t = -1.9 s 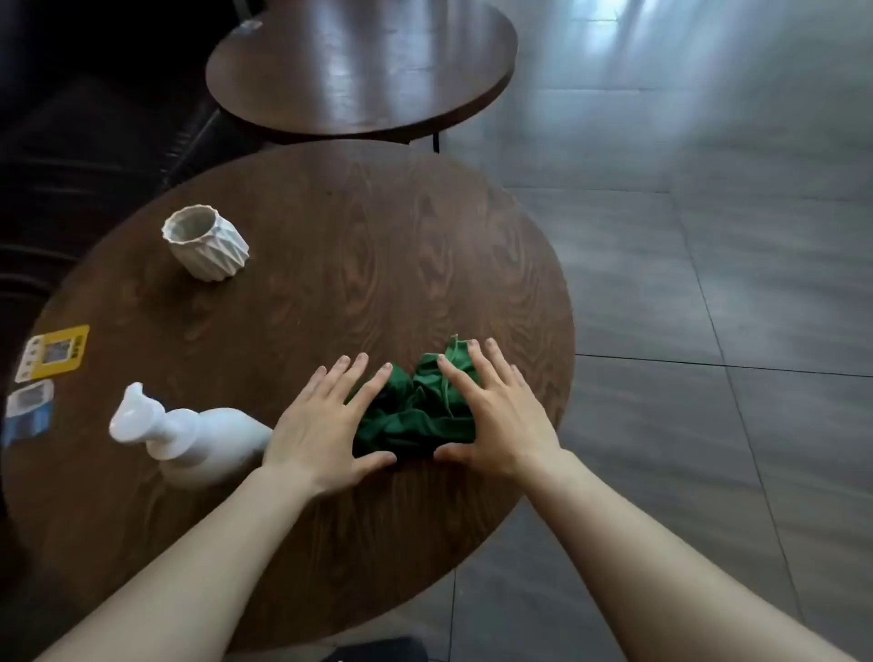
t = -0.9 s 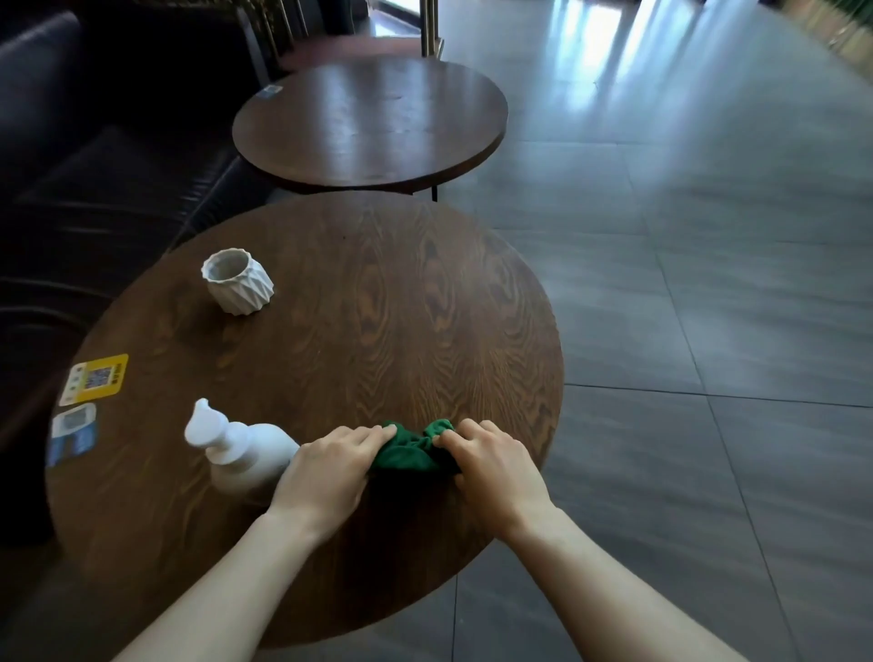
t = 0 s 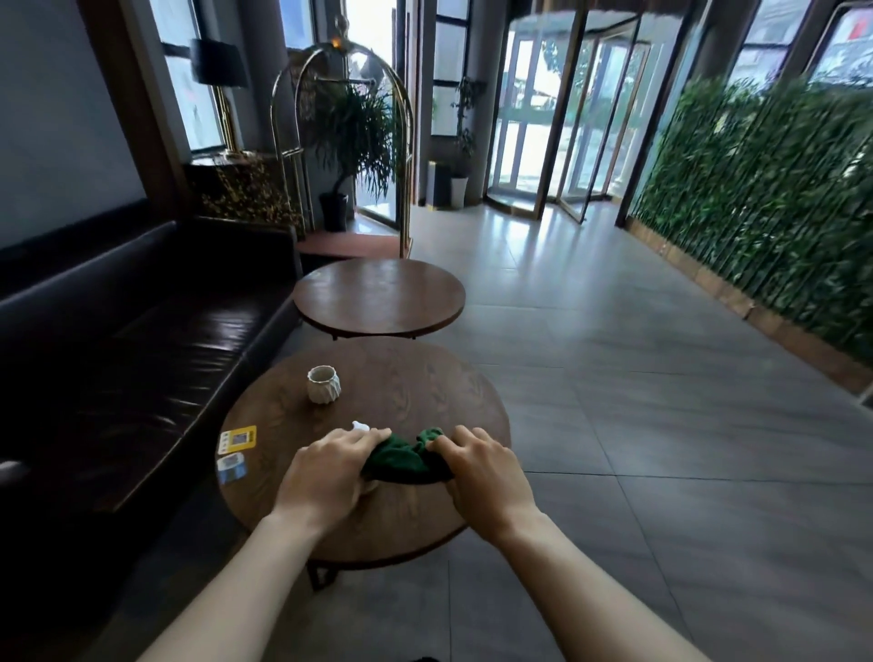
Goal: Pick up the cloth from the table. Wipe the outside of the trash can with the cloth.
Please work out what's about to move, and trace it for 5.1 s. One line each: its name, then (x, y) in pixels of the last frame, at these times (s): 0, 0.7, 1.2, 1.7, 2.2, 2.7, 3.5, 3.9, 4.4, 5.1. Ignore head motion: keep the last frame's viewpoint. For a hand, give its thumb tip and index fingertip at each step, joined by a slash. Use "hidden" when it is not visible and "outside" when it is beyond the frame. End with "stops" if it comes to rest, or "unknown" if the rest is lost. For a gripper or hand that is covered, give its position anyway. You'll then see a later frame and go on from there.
green cloth: (406, 459) (422, 497) (534, 579) outside outside outside outside outside outside outside
left hand: (375, 472)/(394, 422) (364, 563)/(399, 481) (460, 588)/(506, 511) outside/(490, 658) outside outside outside outside outside outside
right hand: (452, 466)/(428, 438) (496, 511)/(455, 467) (623, 586)/(570, 533) outside outside outside outside outside outside outside

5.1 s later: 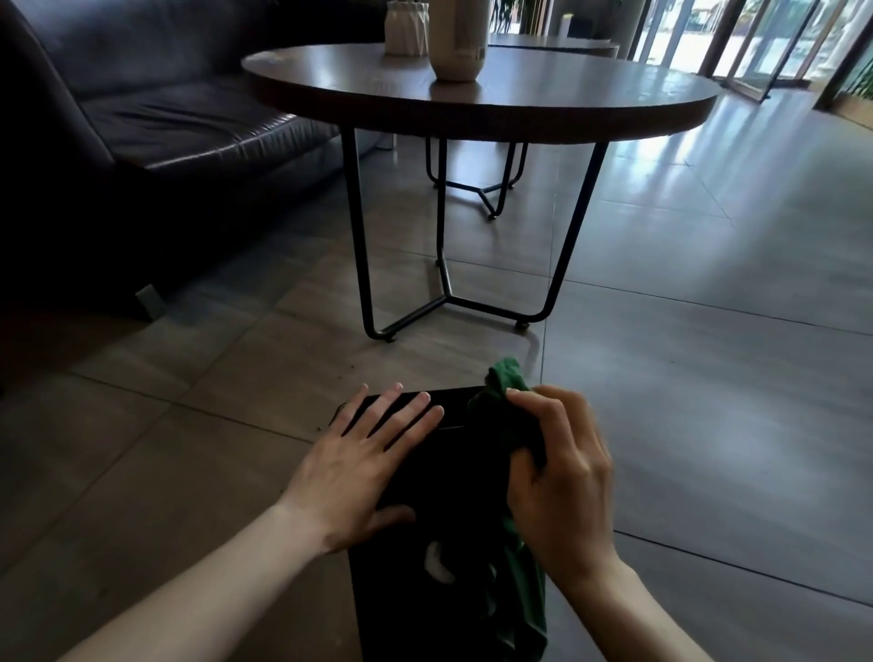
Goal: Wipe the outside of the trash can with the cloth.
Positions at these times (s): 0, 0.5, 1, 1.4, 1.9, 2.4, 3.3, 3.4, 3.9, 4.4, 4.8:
green cloth: (502, 478) (440, 465) (473, 490) (456, 465) (419, 528) (438, 572) (494, 447) (494, 428) (476, 485) (453, 587) (460, 484)
left hand: (418, 511)/(432, 406) (392, 515)/(425, 405) (389, 537)/(427, 406) (388, 519)/(421, 400) (383, 527)/(421, 401) stops
right hand: (533, 442)/(517, 398) (421, 573)/(420, 486) (503, 457)/(496, 412) (419, 571)/(411, 504) (439, 584)/(403, 561) (427, 640)/(393, 623) (484, 515)/(471, 457) (468, 495)/(471, 428) (480, 541)/(454, 502) (456, 633)/(420, 618) (447, 547)/(429, 507)

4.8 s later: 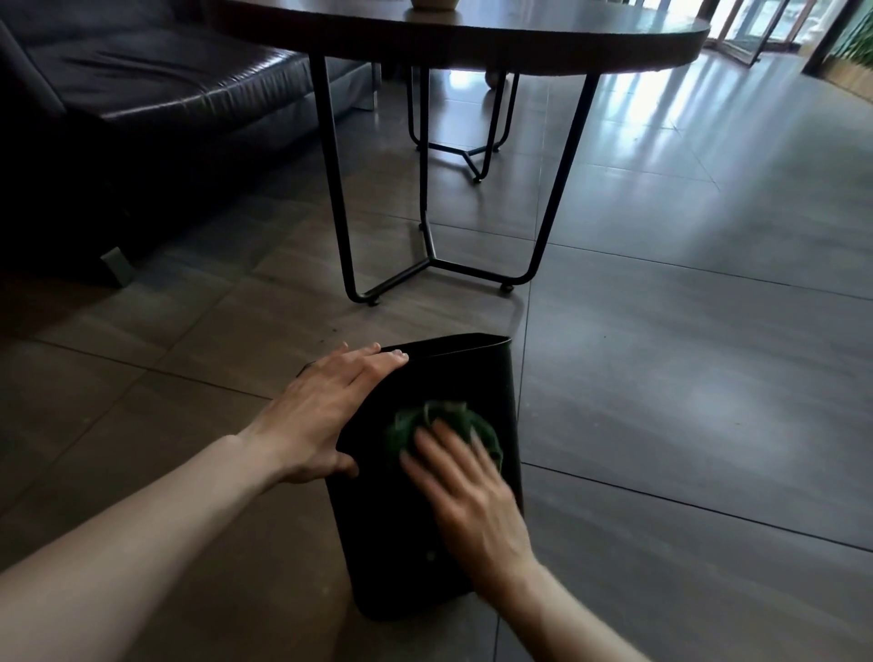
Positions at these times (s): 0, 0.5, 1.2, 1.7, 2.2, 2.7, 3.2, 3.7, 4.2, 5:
green cloth: (442, 431) (458, 363) (442, 416) (465, 402) (461, 465) (533, 397) (574, 453) (481, 367) (421, 512) (437, 364)
black trash can: (416, 478) (416, 479) (411, 475) (417, 483) (412, 487) (402, 499) (432, 494) (425, 491) (402, 480) (408, 499)
left hand: (364, 476)/(405, 353) (363, 477)/(401, 348) (362, 477)/(400, 348) (367, 486)/(406, 357) (364, 497)/(406, 362) (313, 498)/(355, 387) (367, 428)/(396, 343) (411, 436)/(426, 344) (365, 412)/(382, 335) (372, 407)/(387, 331)
right hand: (429, 491)/(410, 454) (440, 416)/(431, 367) (433, 472)/(411, 442) (466, 449)/(445, 414) (453, 521)/(439, 488) (524, 390)/(489, 369) (518, 400)/(500, 385) (492, 386)/(470, 328) (395, 579)/(367, 571) (428, 417)/(424, 355)

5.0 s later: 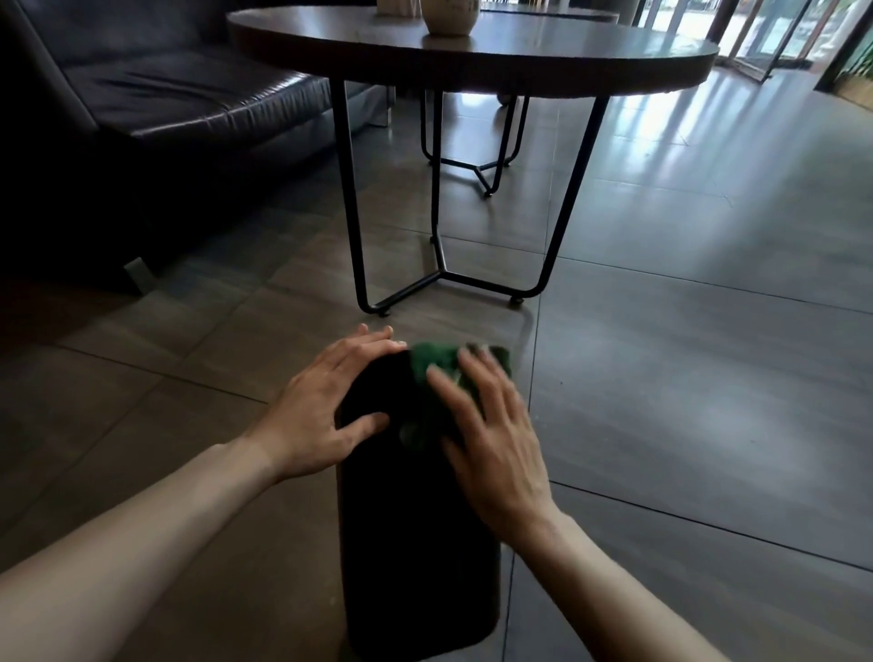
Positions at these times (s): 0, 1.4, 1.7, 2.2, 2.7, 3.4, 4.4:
green cloth: (447, 375) (426, 530) (460, 377) (534, 486) (528, 434) (506, 487) (459, 397)
black trash can: (417, 508) (404, 493) (413, 511) (407, 512) (393, 507) (430, 511) (404, 507)
left hand: (384, 417)/(399, 343) (358, 426)/(369, 352) (376, 425)/(389, 349) (364, 433)/(382, 359) (334, 469)/(367, 396) (428, 474)/(451, 378) (352, 461)/(359, 379)
right hand: (438, 427)/(435, 366) (411, 592)/(383, 584) (443, 427)/(431, 375) (533, 512)/(523, 481) (506, 434)/(485, 415) (469, 413)/(464, 380) (439, 440)/(436, 391)

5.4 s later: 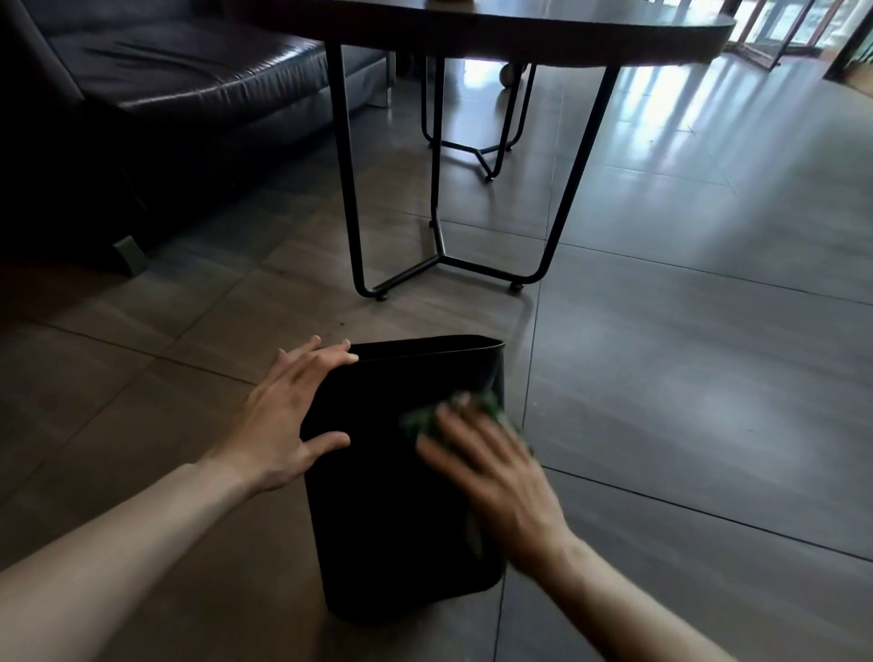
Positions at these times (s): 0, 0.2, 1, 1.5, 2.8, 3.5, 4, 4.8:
green cloth: (461, 420) (481, 380) (489, 511) (451, 417) (418, 476) (455, 543) (615, 401) (530, 470)
black trash can: (405, 478) (403, 477) (407, 475) (395, 476) (413, 461) (414, 473) (400, 491) (405, 493)
left hand: (347, 437)/(353, 353) (348, 437)/(352, 354) (352, 439)/(356, 356) (350, 435)/(354, 352) (351, 437)/(355, 355) (356, 443)/(361, 360) (323, 465)/(330, 377) (367, 442)/(426, 360)
right hand: (459, 469)/(428, 433) (464, 415)/(489, 355) (454, 546)/(496, 486) (406, 470)/(412, 408) (395, 540)/(365, 498) (428, 599)/(405, 585) (599, 363)/(624, 357) (489, 435)/(480, 405)

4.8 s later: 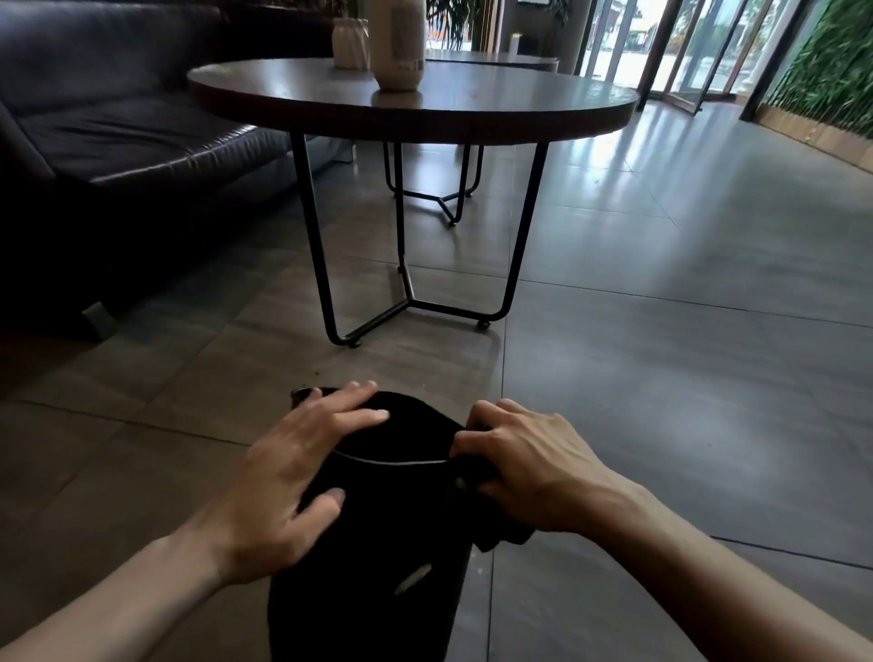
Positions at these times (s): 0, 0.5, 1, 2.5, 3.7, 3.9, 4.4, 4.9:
green cloth: (491, 505) (386, 424) (379, 480) (383, 632) (383, 596) (365, 422) (378, 442) (356, 472)
black trash can: (375, 539) (360, 537) (347, 542) (345, 537) (339, 533) (338, 553) stops
left hand: (337, 493)/(387, 412) (350, 451)/(374, 393) (312, 432)/(346, 384) (305, 435)/(337, 387) (295, 442)/(327, 393) (295, 444)/(331, 393) (311, 445)/(349, 396) (303, 440)/(333, 391)
right hand: (451, 475)/(443, 448) (378, 469)/(378, 407) (346, 543)/(310, 509) outside (334, 647)/(308, 649) (346, 446)/(342, 412) (348, 475)/(337, 452) (379, 490)/(362, 459)

